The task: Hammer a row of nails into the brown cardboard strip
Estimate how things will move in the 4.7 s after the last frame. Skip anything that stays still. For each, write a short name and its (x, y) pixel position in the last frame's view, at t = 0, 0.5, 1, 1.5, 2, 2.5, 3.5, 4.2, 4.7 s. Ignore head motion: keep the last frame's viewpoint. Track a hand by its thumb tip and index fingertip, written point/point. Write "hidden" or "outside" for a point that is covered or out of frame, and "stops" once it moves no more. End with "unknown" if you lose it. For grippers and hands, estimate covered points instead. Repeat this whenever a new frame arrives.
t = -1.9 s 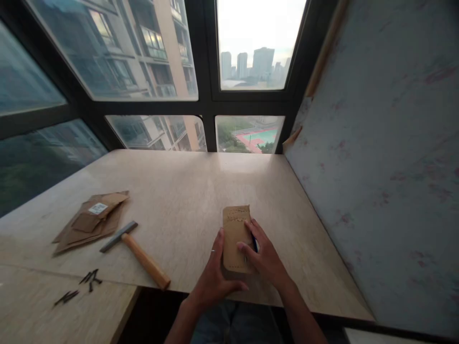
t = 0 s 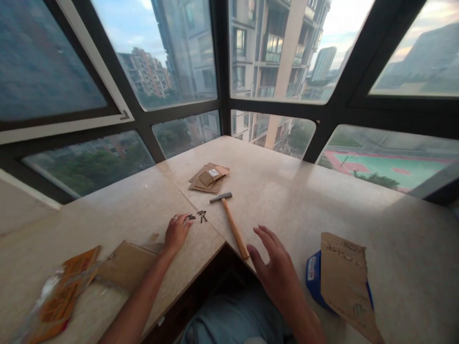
wooden-handled hammer: (232, 221) (227, 212) (227, 210) (303, 246) outside (419, 301) (392, 295) (452, 314) (444, 324)
brown cardboard strip: (347, 282) (347, 282) (347, 282) (347, 282) (347, 282) (342, 278) (336, 279) (338, 279) (340, 278)
small dark nail: hidden (187, 218) (184, 216) (209, 213) (328, 240) (360, 256) stops
left hand: (191, 221)/(190, 217) (188, 217)/(189, 219) (186, 215)/(185, 216) (211, 215)/(210, 214) (330, 241)/(322, 233) (360, 257)/(364, 246) (358, 257)/(364, 255) (356, 259)/(362, 256) (359, 261)/(364, 253)
right hand: (252, 246)/(252, 230) (230, 224)/(231, 223) (226, 214)/(228, 217) (294, 249)/(287, 261) (413, 304)/(419, 319) (387, 284)/(389, 296) (362, 276)/(368, 287) (437, 301)/(407, 303) (437, 327)/(417, 340)

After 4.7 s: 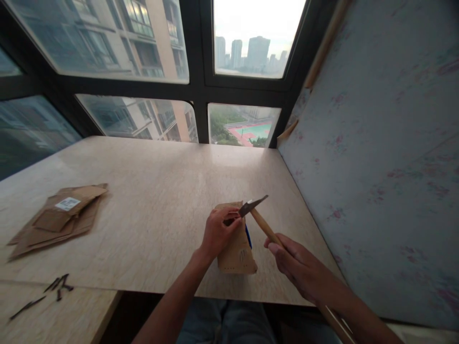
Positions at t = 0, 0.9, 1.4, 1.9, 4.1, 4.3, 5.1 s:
wooden-handled hammer: (273, 238) (272, 239) (275, 238) (275, 237) hidden hidden (278, 253)
small dark nail: hidden hidden hidden hidden (7, 301) (47, 273) (199, 225)
left hand: (240, 219)/(240, 212) (240, 219)/(240, 211) (239, 220)/(240, 208) (238, 221)/(239, 205) (6, 306)/(20, 291) (43, 278)/(52, 267) (198, 223)/(202, 223)

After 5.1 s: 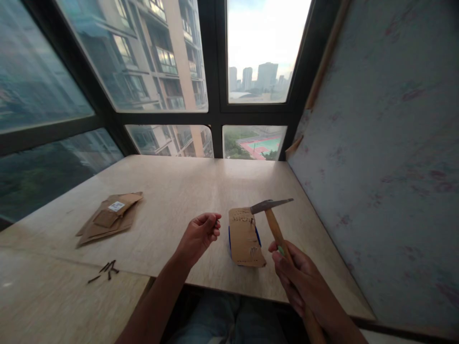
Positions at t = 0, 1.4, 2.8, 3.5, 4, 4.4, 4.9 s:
wooden-handled hammer: (280, 243) (279, 236) (280, 234) (280, 236) (276, 243) (275, 242) (282, 239)
small dark nail: (217, 219) (249, 219) stops
left hand: (217, 216)/(219, 218) (246, 220)/(249, 209) (247, 220)/(251, 211) (247, 220)/(246, 207) stops
right hand: (273, 250)/(270, 252) (271, 235)/(270, 239) (276, 239)/(277, 251) (274, 240)/(274, 251) (259, 248)/(267, 248) (258, 249)/(266, 248) (272, 242)/(274, 246)

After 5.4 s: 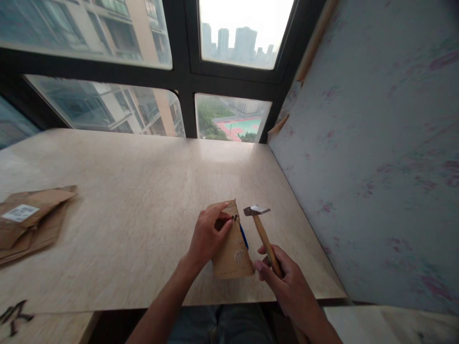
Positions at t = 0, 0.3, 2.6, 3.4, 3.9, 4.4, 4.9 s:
wooden-handled hammer: (269, 248) (272, 250) (291, 263) (284, 256) (278, 256) (263, 257) (263, 255)
small dark nail: hidden hidden (211, 215) (228, 219) stops
left hand: (228, 221)/(229, 205) (225, 221)/(225, 203) (210, 216)/(211, 209) (224, 216)/(229, 209) (223, 216)/(226, 207) (225, 217)/(227, 210) (225, 217)/(231, 215)
right hand: (257, 260)/(258, 256) (262, 263)/(263, 261) (289, 278)/(280, 271) (281, 265)/(272, 264) (272, 269)/(265, 267) (247, 263)/(250, 261) (247, 260)/(251, 258)

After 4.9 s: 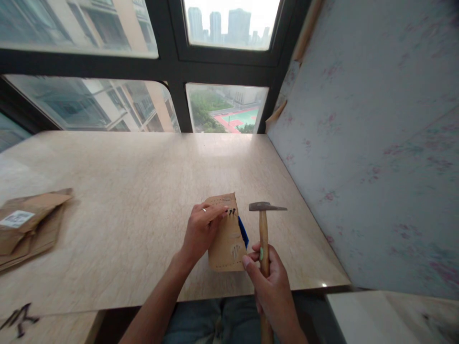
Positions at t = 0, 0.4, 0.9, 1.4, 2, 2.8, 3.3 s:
wooden-handled hammer: (264, 248) (265, 247) (278, 235) (257, 236) (266, 232) (265, 245) (265, 245)
right hand: (247, 254)/(252, 251) (248, 253)/(253, 249) (277, 240)/(266, 239) (256, 242)/(257, 258) (262, 239)/(265, 257) (250, 252)/(255, 253) (248, 254)/(254, 252)

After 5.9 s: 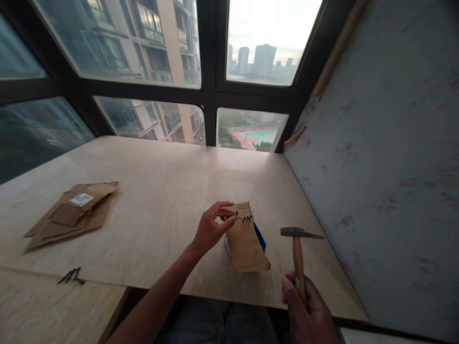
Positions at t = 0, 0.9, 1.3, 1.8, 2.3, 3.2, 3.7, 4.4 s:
wooden-handled hammer: hidden (289, 264) (283, 263) (283, 264) (281, 263) (272, 241) stops
small dark nail: (235, 214) (241, 219) stops
left hand: (237, 218)/(234, 209) (239, 219)/(241, 213) (239, 220)/(242, 213) (239, 221)/(243, 213) (239, 220)/(243, 214) (239, 221)/(242, 209) stops

